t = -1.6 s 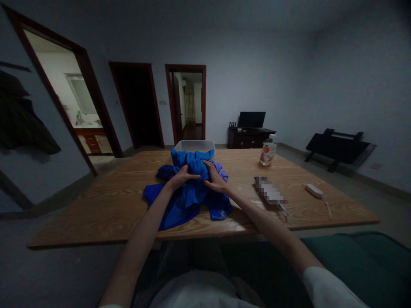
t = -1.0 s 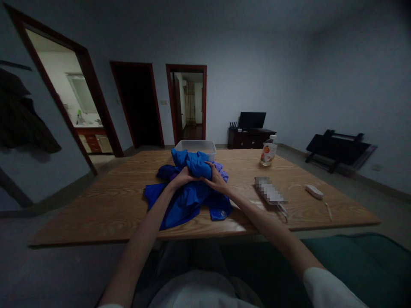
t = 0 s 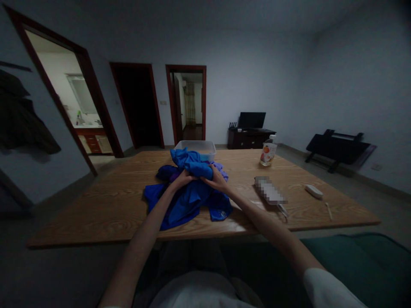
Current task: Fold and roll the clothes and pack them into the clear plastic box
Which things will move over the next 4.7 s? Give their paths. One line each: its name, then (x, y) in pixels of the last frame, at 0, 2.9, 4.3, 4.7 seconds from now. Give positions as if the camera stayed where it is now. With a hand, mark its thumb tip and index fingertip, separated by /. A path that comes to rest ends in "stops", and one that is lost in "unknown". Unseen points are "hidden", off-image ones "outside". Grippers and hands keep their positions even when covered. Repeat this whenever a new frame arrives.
left hand: (200, 177)/(199, 165) (207, 176)/(202, 164) (200, 167)/(200, 162) (207, 178)/(205, 167)

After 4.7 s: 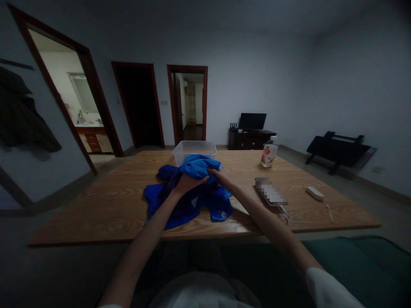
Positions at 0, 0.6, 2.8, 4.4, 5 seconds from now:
bright blue shirt: (200, 168) (202, 168) (204, 166) (208, 165) (210, 167)
left hand: (208, 178)/(206, 167) (202, 169)/(202, 162) (202, 166)/(199, 160) (210, 173)/(207, 165) (197, 162)/(196, 166)
right hand: (208, 169)/(207, 165) (208, 171)/(208, 163) (212, 167)/(209, 169) (212, 167)/(209, 167) (218, 165)/(214, 167)

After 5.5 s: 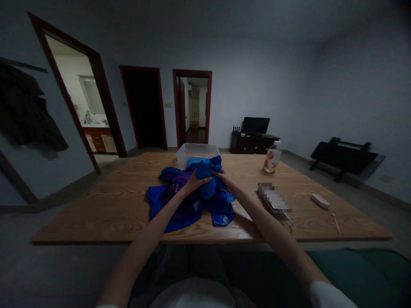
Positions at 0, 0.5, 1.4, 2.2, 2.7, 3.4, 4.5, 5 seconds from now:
bright blue shirt: (208, 174) (206, 171) (212, 171) (202, 160) (196, 154) stops
purple shirt with white print: (182, 187) (182, 187) (182, 187) (194, 183) (194, 183) (198, 185) stops
left hand: (210, 178)/(208, 170) (209, 176)/(201, 165) (204, 171)/(204, 164) (207, 177)/(210, 177) (208, 178)/(211, 177) (197, 170)/(197, 168) (188, 163)/(190, 166) (186, 161)/(189, 167)

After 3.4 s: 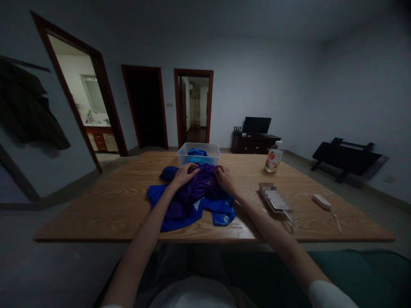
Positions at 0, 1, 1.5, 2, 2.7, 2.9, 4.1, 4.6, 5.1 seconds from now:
purple shirt with white print: (198, 184) (197, 182) (199, 183) (202, 185) (200, 189) (201, 190) (206, 183) (208, 185) (208, 186)
left hand: (198, 169)/(198, 168) (189, 162)/(191, 165) (187, 160)/(190, 166) (187, 161)/(189, 165) (197, 172)/(197, 176) (199, 179)/(198, 177) (195, 161)/(198, 164) (209, 176)/(207, 174) (205, 172)/(205, 169)

